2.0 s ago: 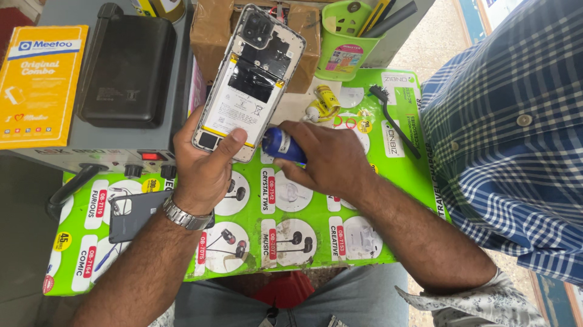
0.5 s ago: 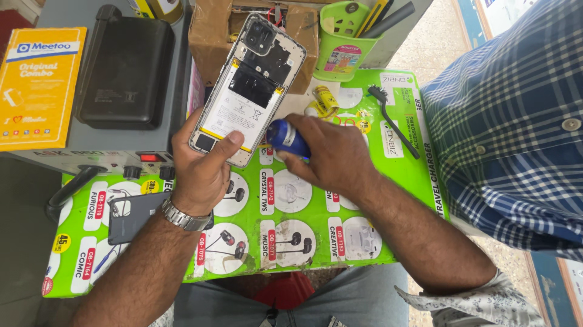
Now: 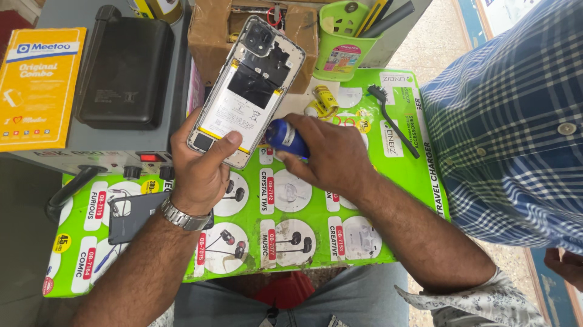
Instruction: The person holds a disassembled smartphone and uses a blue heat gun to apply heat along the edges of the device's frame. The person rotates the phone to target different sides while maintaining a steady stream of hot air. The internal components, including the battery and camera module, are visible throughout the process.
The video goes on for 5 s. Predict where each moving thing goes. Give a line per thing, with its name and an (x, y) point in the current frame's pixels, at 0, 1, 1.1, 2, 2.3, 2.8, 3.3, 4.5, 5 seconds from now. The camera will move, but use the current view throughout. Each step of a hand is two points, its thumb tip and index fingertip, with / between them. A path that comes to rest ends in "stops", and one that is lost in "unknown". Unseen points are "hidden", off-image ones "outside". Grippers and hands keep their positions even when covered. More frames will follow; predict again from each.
blue handheld heat gun tool: (289, 139) (287, 143) (290, 141) (291, 137) (298, 130) (296, 131) (301, 126) stops
right hand: (280, 160)/(288, 121) (277, 163)/(286, 124) (278, 159)/(288, 120) (283, 153)/(293, 116) (285, 146)/(296, 109) (287, 145)/(300, 107) (290, 142)/(304, 101) stops

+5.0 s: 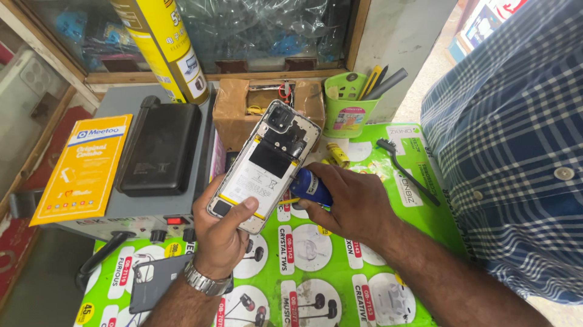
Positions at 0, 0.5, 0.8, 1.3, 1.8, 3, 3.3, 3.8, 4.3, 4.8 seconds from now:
blue handheld heat gun tool: (312, 188) (312, 188) (311, 187) (312, 185) (316, 183) (317, 188) (314, 189) (321, 188) (323, 186) (327, 180)
right hand: (303, 205)/(312, 170) (304, 205)/(313, 169) (303, 202)/(314, 165) (302, 200)/(312, 166) (306, 199)/(315, 167) (307, 201)/(317, 168) (305, 202)/(315, 169) (311, 199)/(321, 166) (313, 199)/(323, 165) (316, 194)/(327, 163)

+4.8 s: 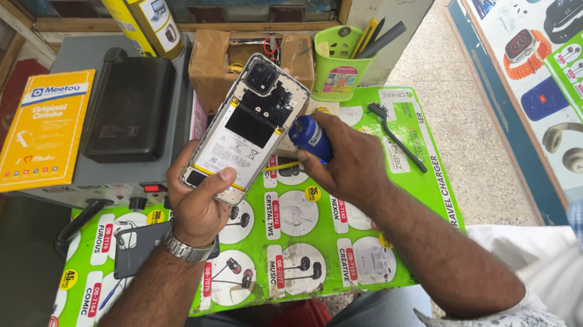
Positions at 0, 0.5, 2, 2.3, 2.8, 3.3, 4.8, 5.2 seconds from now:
right hand: (299, 155)/(311, 120) (300, 153)/(314, 117) (302, 150)/(316, 116) (301, 151)/(315, 116) (303, 147)/(317, 114) (305, 144)/(320, 113) (303, 147)/(319, 113) (301, 148)/(318, 113)

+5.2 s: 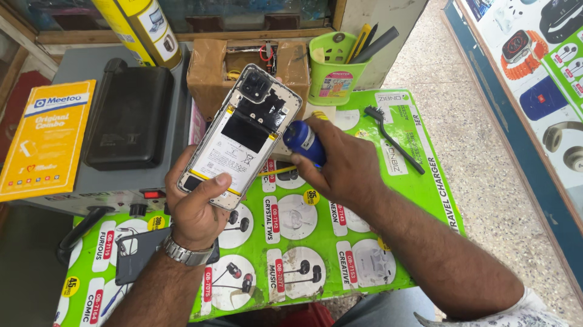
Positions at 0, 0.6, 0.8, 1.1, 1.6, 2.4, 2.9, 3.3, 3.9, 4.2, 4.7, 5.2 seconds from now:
smartphone with back cover removed: (240, 135) (241, 132) (238, 132) (240, 127) (228, 116) (229, 116) (231, 118) (233, 116) (233, 118) (235, 118) (236, 119) (239, 121)
blue handheld heat gun tool: (305, 144) (303, 143) (286, 165) (275, 179) (269, 187) (268, 191) (270, 188) (274, 184) (272, 186) (274, 182) (276, 177) (277, 177)
left hand: (221, 177)/(224, 151) (224, 172)/(225, 149) (223, 171)/(223, 147) (228, 168)/(225, 145) (222, 160)/(218, 137) (227, 159)/(223, 136) (227, 162)/(222, 139) (228, 158)/(224, 136) (227, 160)/(224, 141) stops
right hand: (297, 151)/(314, 116) (290, 160)/(303, 124) (278, 178)/(289, 140) (270, 194)/(274, 156) (267, 205)/(262, 158) (264, 208)/(264, 169) (266, 205)/(267, 166) (270, 203)/(269, 161) (270, 206)/(269, 162) (270, 204)/(271, 165) (271, 198)/(270, 157) (273, 194)/(277, 156)

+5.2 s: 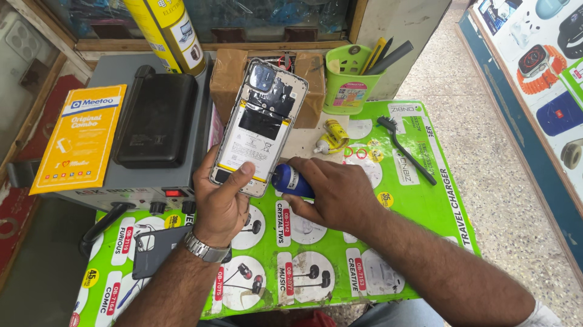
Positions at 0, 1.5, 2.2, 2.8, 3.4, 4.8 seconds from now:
smartphone with back cover removed: (260, 126) (265, 133) (264, 133) (263, 130) (267, 146) (199, 159)
blue handheld heat gun tool: (293, 181) (318, 153) (318, 152) (304, 168) (373, 138) (288, 188)
left hand: (248, 167)/(247, 143) (249, 172)/(251, 152) (248, 174)/(252, 154) (247, 171)/(249, 151) (246, 177)/(252, 157) (243, 167)/(209, 126)
right hand: (288, 198)/(293, 161) (307, 168)/(318, 134) (306, 167)/(319, 134) (295, 185)/(306, 150) (350, 141)/(358, 119) (280, 206)/(282, 169)

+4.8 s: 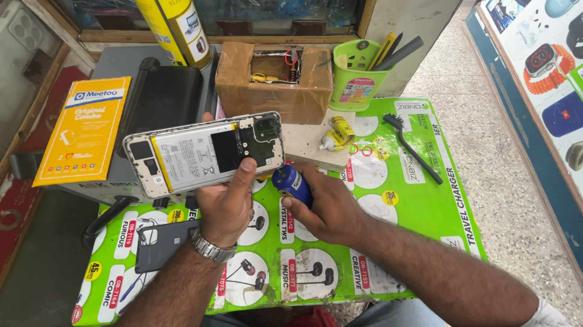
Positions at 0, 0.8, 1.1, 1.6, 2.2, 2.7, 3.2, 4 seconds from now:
blue handheld heat gun tool: (293, 184) (294, 184) (296, 182) (298, 182) (299, 178) (299, 179) (302, 176) (299, 184)
left hand: (249, 162)/(214, 120) (248, 162)/(221, 120) (245, 163)/(222, 121) (247, 164)/(232, 143) (251, 164)/(241, 150) stops
right hand: (285, 202)/(288, 165) (286, 201)/(290, 169) (287, 199)/(288, 164) (292, 199)/(290, 160) (295, 195)/(294, 161) (295, 196)/(294, 161) (299, 194)/(300, 161) (298, 203)/(295, 162)

